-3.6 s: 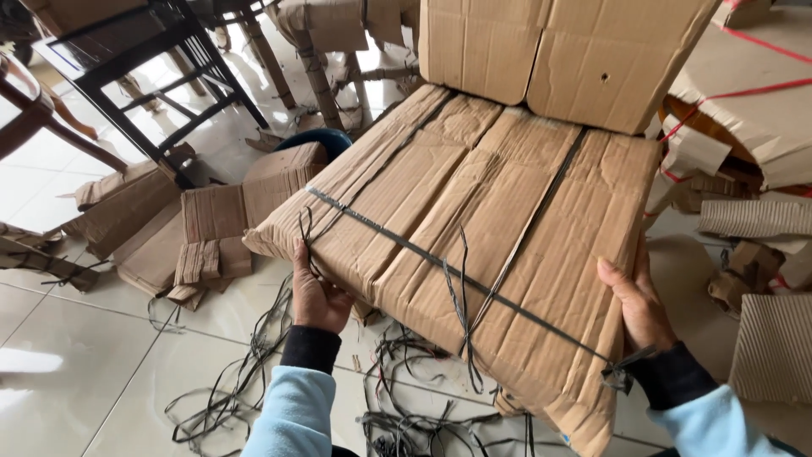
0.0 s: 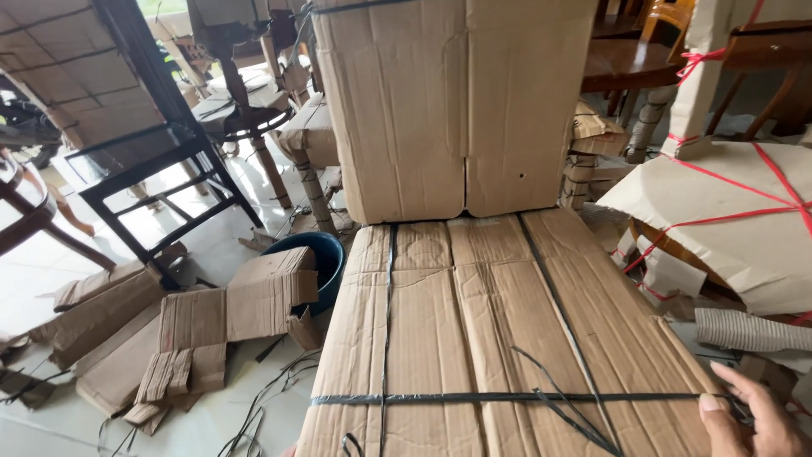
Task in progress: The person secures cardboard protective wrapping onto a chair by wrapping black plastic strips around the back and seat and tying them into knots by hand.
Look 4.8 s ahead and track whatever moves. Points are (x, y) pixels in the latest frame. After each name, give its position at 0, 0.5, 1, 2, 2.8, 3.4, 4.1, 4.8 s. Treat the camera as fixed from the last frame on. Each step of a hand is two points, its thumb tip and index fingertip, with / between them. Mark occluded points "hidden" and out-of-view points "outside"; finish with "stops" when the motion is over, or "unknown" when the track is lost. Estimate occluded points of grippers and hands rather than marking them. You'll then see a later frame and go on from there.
cardboard-wrapped chair: (488, 298) (490, 293) (489, 326) (487, 331) (486, 319) stops
right hand: (710, 398)/(717, 366) (729, 402)/(727, 371) (737, 438)/(731, 400) outside outside outside outside outside

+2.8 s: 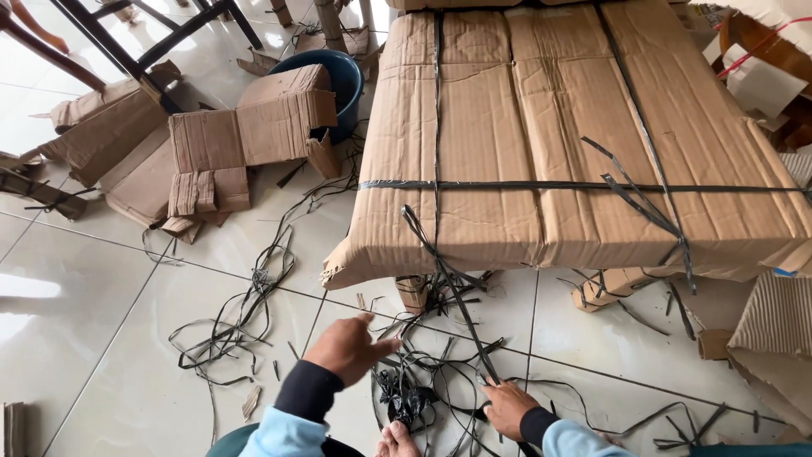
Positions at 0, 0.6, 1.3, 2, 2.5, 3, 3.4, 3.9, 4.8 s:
black plastic strip: (480, 413) (521, 381) (521, 300) (527, 355) (557, 329) (559, 325) (560, 331) (430, 286) (548, 308)
left hand: (400, 343)/(372, 320) (510, 401)/(513, 341) (519, 332)/(529, 358) unknown
right hand: (484, 406)/(482, 385) (524, 378)/(519, 368) (596, 325)/(576, 311) (539, 351)/(525, 355) (615, 293)/(605, 293) (627, 290)/(619, 289) (641, 281)/(641, 283) (623, 291)/(609, 274) (620, 314)/(600, 304)

